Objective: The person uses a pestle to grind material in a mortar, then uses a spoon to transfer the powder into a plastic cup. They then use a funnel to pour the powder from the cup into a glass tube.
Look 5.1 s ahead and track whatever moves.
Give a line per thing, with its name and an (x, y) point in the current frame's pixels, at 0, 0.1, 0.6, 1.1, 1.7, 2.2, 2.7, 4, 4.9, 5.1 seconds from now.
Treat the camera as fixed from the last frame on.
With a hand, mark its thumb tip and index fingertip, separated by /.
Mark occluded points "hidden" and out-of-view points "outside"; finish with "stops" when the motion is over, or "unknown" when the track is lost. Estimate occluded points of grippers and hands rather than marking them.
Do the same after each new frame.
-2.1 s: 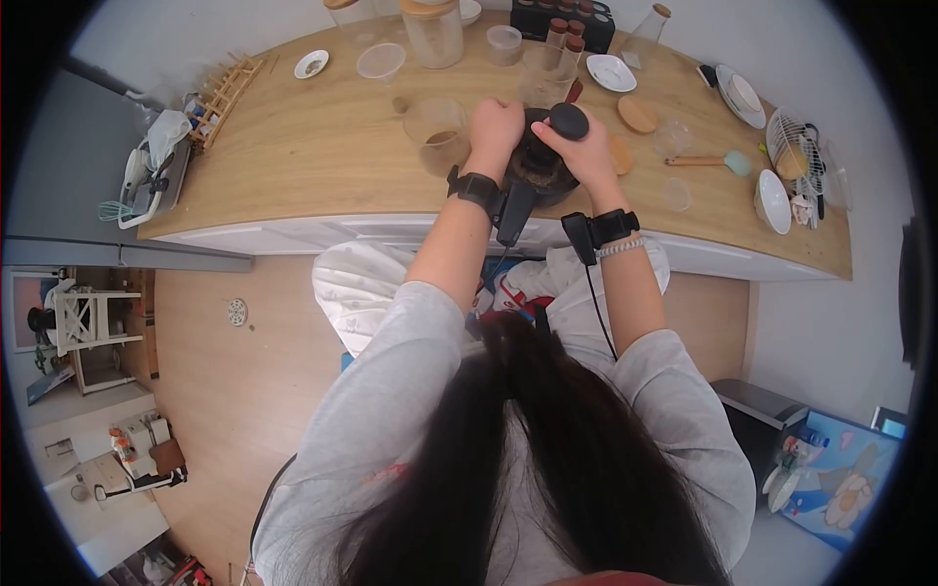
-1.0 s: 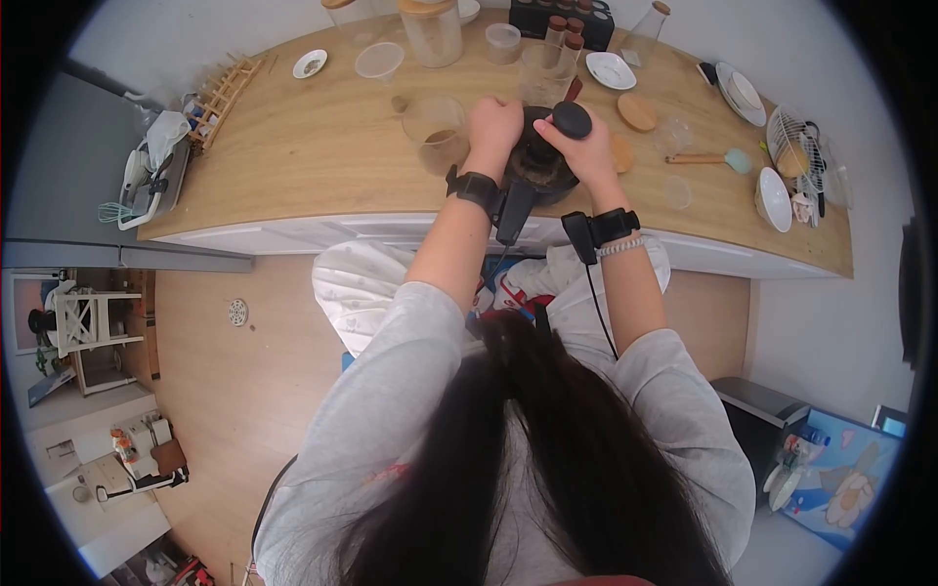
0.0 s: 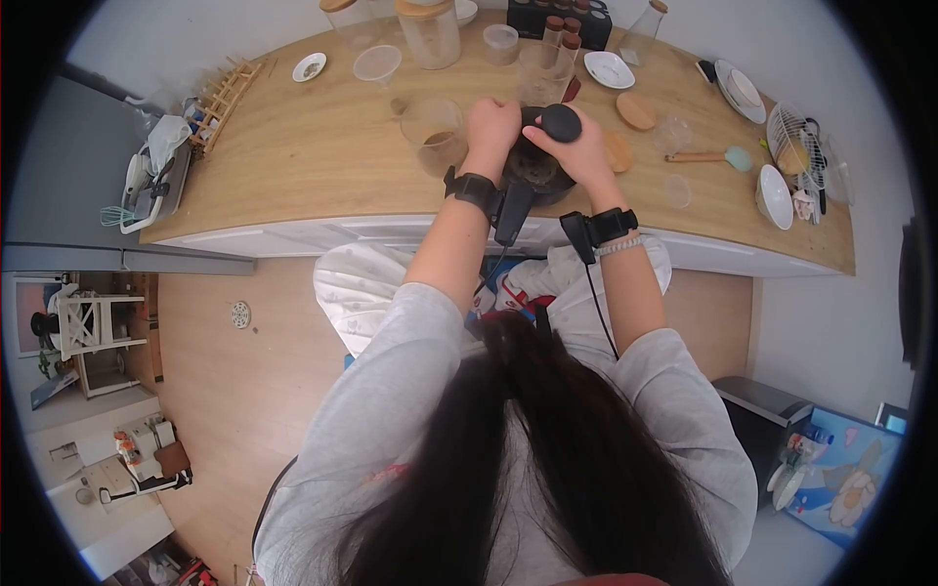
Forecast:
black pestle: (555, 126) (562, 126) (563, 124) (574, 121) (552, 121) (561, 121) (545, 124) (552, 124) stops
right hand: (528, 132)/(545, 120) (535, 126)/(549, 119) (540, 121)/(551, 115) (554, 112)/(562, 111) (527, 131)/(543, 118) stops

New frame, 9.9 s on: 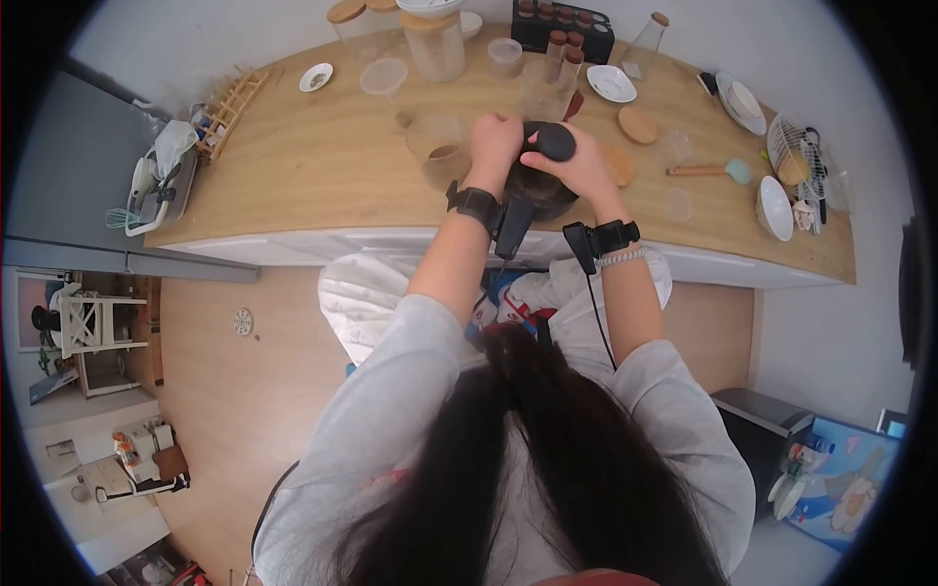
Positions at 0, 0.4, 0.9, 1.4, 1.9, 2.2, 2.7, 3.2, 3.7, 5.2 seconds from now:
black pestle: (553, 144) (551, 145) (551, 137) (577, 142) (587, 142) (545, 144) (545, 150) (550, 142) (548, 151) (632, 89)
right hand: (526, 157)/(541, 142) (524, 163)/(538, 143) (528, 153)/(545, 137) (577, 124)/(577, 121) (593, 121)/(593, 121) (529, 170)/(551, 135) (522, 174)/(536, 150) (532, 160)/(547, 140) (534, 174)/(548, 151) (645, 76)/(638, 88)

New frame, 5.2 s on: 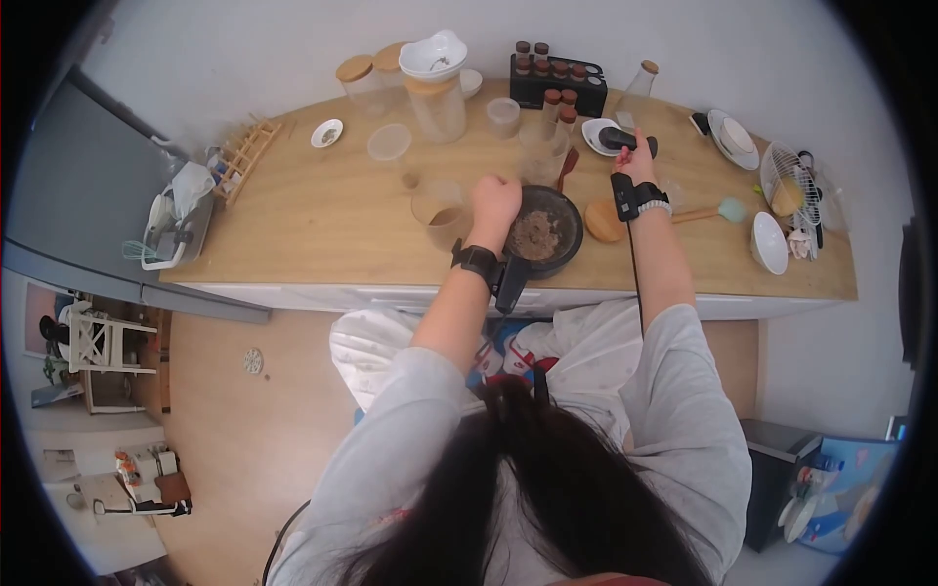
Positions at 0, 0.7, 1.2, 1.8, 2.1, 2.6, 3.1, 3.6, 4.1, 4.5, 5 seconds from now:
dark red spoon: (566, 167) (566, 167) (566, 167) (566, 167) (566, 167) (566, 164) (606, 183) (559, 229) (541, 223) stops
left hand: (513, 180)/(506, 188) (515, 179)/(506, 188) (515, 180)/(507, 189) (515, 180)/(507, 189) (514, 182)/(507, 188) (512, 180)/(506, 189) (510, 181)/(507, 185) (462, 211)/(462, 205) (397, 178)/(369, 166) (415, 156)/(390, 142) (411, 146)/(387, 130)
right hand: (637, 127)/(631, 140) (648, 142)/(621, 148) (642, 145)/(635, 143) (629, 151)/(636, 145) (591, 156)/(593, 150) (559, 187)/(574, 193) (620, 208)/(615, 207) (564, 233)/(561, 224) (528, 217)/(527, 225) (535, 215)/(532, 221) (535, 216)/(533, 220)

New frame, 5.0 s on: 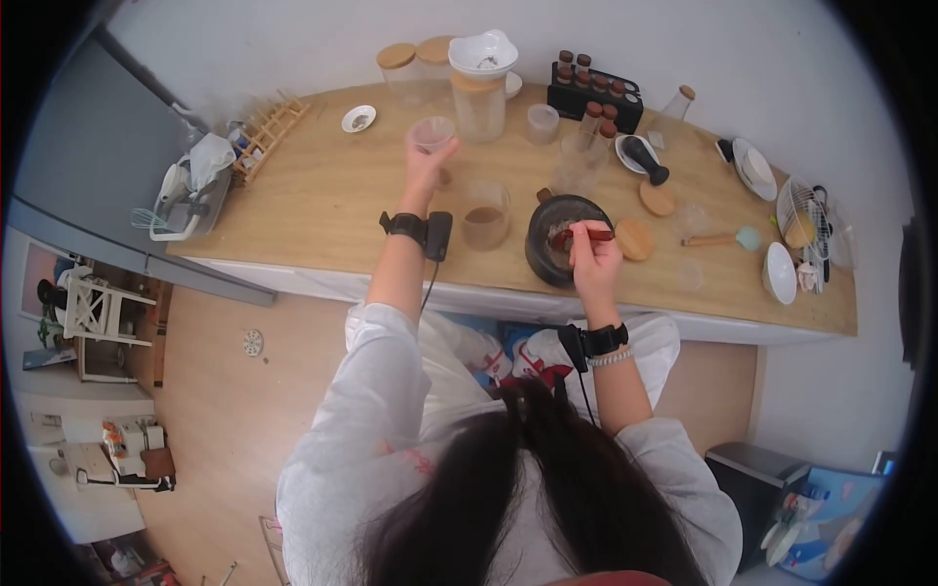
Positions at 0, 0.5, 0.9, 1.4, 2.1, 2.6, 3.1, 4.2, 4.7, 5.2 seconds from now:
clear plastic cup: (432, 136) (435, 139) (433, 146) (417, 198) (507, 254) (518, 255) stops
left hand: (455, 142)/(430, 122) (428, 133)/(437, 130) (423, 137)/(441, 139) (406, 190)/(424, 187) (496, 242)/(513, 237) (508, 243)/(526, 243) (501, 240)/(524, 239) stops
right hand: (579, 227)/(576, 230) (579, 227)/(575, 230) (589, 226)/(582, 228) (602, 224)/(590, 227) (606, 227)/(592, 228) (576, 231)/(574, 245) (579, 224)/(578, 243) (588, 219)/(587, 239) (595, 214)/(587, 240) (598, 209)/(587, 240)

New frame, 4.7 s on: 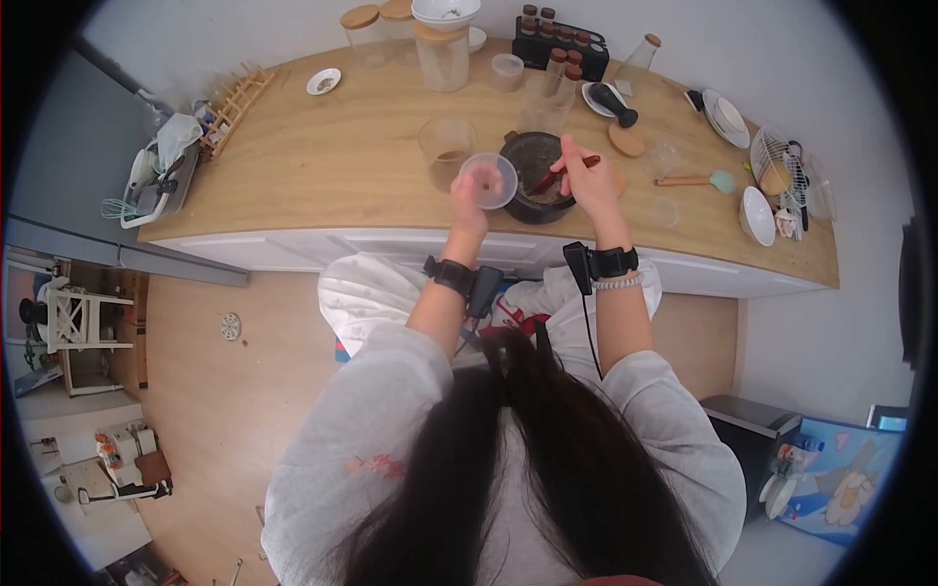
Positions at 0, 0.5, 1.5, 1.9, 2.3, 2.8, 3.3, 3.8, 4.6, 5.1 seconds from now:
dark red spoon: (560, 173) (560, 169) (569, 174) (572, 167) (565, 175) (574, 168) (590, 166) (579, 173) (570, 172) (561, 167)
right hand: (562, 141)/(556, 170) (565, 136)/(556, 170) (579, 146)/(567, 168) (583, 147)/(564, 164) (569, 152)/(561, 172) (577, 156)/(573, 168) (591, 169)/(588, 164) (576, 178)/(576, 171) (555, 169)/(562, 173) (554, 147)/(557, 167)

